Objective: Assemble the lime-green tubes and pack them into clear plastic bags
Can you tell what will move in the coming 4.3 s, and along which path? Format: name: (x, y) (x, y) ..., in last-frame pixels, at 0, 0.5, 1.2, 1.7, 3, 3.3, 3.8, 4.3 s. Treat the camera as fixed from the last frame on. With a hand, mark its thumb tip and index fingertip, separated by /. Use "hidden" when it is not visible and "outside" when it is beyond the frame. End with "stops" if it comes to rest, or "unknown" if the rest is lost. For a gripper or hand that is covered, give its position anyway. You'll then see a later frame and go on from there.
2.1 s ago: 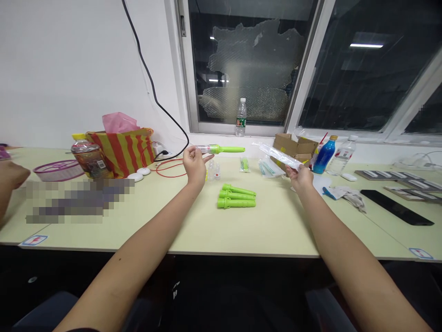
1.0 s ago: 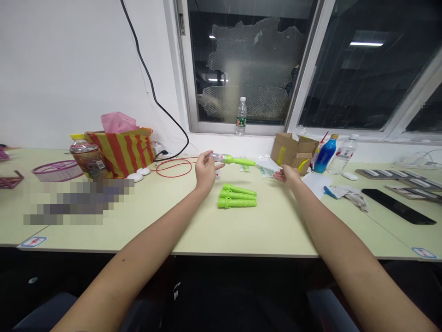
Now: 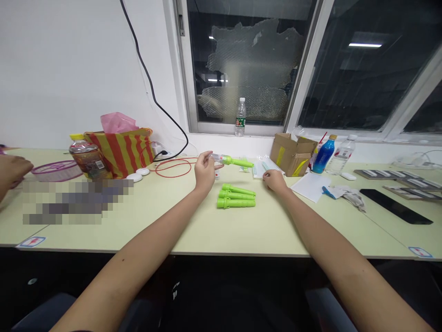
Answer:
lime-green tube: (238, 162) (239, 163) (255, 190) (251, 193) (254, 192) (251, 187) (247, 178) (258, 192)
clear plastic tube cap: (216, 159) (218, 159) (233, 174) hidden hidden hidden hidden hidden
left hand: (214, 156)/(214, 153) (215, 157)/(215, 154) (235, 178)/(240, 166) (227, 183)/(234, 181) (229, 179)/(232, 179) (229, 179)/(234, 177) (227, 182)/(228, 178) (233, 181)/(236, 178)
right hand: (265, 179)/(262, 179) (265, 175)/(267, 168) (242, 189)/(250, 193) (236, 195)/(250, 196) (240, 189)/(247, 193) (241, 191)/(251, 188) (244, 181)/(243, 182) (247, 182)/(244, 193)

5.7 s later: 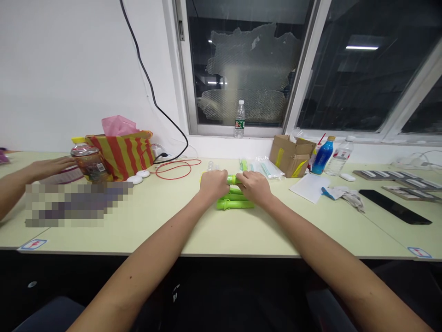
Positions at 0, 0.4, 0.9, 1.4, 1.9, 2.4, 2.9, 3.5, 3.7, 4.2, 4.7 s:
lime-green tube: (242, 181) (249, 193) (246, 183) (254, 183) (254, 180) stops
clear plastic tube cap: hidden hidden hidden (238, 181) (236, 175) (229, 167) (228, 168) (222, 167) (213, 164) (211, 175) (213, 182)
left hand: (222, 183)/(223, 180) (224, 183)/(230, 181) (224, 182)/(230, 179) (243, 185)/(239, 178) (244, 182)/(239, 172) (235, 167)/(230, 167) (235, 169)/(226, 166) (229, 163)/(220, 165) (220, 161)/(211, 162) (217, 177)/(211, 174) (205, 184)/(199, 181)
right hand: (239, 182)/(239, 182) (238, 186)/(243, 195) (239, 189)/(246, 186) (250, 186)/(247, 184) (249, 183)/(250, 184) (250, 182)/(250, 183) (250, 183)/(252, 184) stops

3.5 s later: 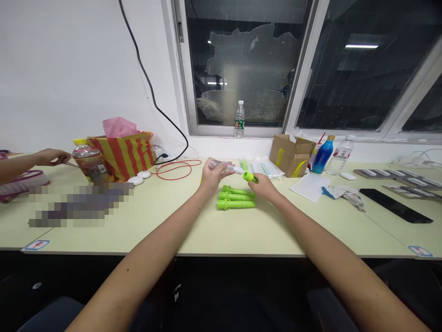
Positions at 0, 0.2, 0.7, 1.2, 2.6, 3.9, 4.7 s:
clear plastic tube cap: (222, 167) (213, 164) (212, 175) (213, 182) (213, 178) (210, 176) (210, 177)
left hand: (228, 163)/(220, 165) (220, 161)/(211, 163) (217, 178)/(211, 175) (205, 185)/(199, 181) (219, 176)/(220, 175) (215, 174)/(214, 169) (210, 182)/(212, 173)

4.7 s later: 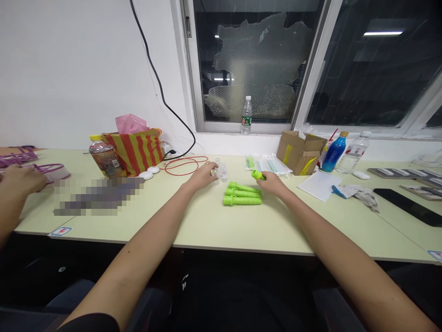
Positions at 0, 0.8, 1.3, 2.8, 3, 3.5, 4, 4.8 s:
lime-green tube: (260, 176) (260, 177) (260, 177) (259, 192) stops
left hand: (217, 178)/(218, 169) (217, 177)/(218, 169) (218, 176)/(219, 169) (252, 188)/(249, 179) (253, 189)/(249, 182) (247, 182)/(251, 182) (249, 181)/(253, 178) (248, 175)/(251, 179)
right hand: (259, 181)/(260, 182) (258, 182)/(260, 183) (258, 181)/(260, 183) (247, 177)/(248, 186) (246, 178)/(245, 187) (248, 173)/(246, 184) (250, 170)/(248, 182) (250, 171)/(246, 180)

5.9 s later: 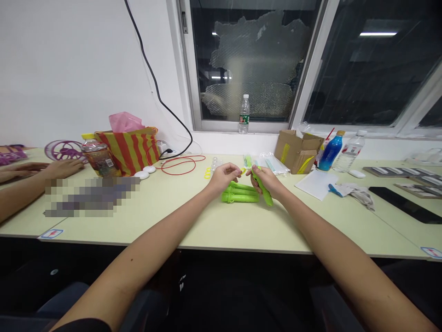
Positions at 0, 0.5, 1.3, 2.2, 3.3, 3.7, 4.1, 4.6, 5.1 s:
lime-green tube: (262, 188) (266, 185) (265, 186) (267, 186) (248, 178) (243, 182) (254, 184) (267, 185) (271, 193)
lime-green tube: (240, 198) (240, 198) (240, 198) (240, 198) (242, 198) (245, 200) (247, 200) (257, 206) (255, 203)
lime-green tube: (240, 192) (240, 192) (240, 192) (240, 192) (242, 192) (240, 193) (248, 195) (259, 196) (260, 199)
lime-green tube: (242, 186) (242, 186) (242, 186) (242, 186) (242, 186) (240, 187) (250, 189) (262, 191) (265, 195)
small yellow ring: (243, 172) (197, 167) (206, 178) stops
left hand: (242, 172)/(240, 173) (201, 170)/(202, 170) (207, 183)/(207, 183) (207, 182)/(206, 182) (238, 196)/(236, 178) (240, 199)/(234, 177) (245, 187)/(245, 176) (259, 169)/(263, 178) (250, 167)/(254, 177)
right hand: (253, 166)/(248, 175) (260, 160)/(256, 170) (258, 161)/(255, 172) (257, 163)/(257, 172) (247, 177)/(242, 174) (237, 188)/(235, 183) (240, 202)/(240, 182) (245, 192)/(261, 184) (262, 162)/(265, 169)

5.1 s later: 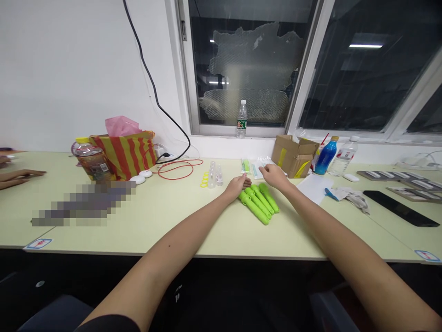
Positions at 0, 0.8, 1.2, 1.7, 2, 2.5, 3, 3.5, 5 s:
bagged lime-green tube: (246, 166) (244, 165) (244, 166) (263, 141) (263, 161) (260, 170) (259, 170) (259, 170) (247, 167)
left hand: (248, 172)/(252, 182) (240, 169)/(244, 178) (240, 169)/(244, 177) (245, 164)/(240, 165) (243, 161)/(239, 164) (245, 170)/(240, 164) (235, 165)/(234, 167) (231, 170)/(234, 166) (223, 157)/(222, 154)
right hand: (260, 167)/(263, 174) (250, 177)/(249, 176) (250, 162)/(249, 161) (290, 134)/(293, 138) (289, 149)/(292, 152) (280, 160)/(268, 163) (275, 171)/(268, 164) (278, 170)/(271, 162) (275, 176)/(275, 173)

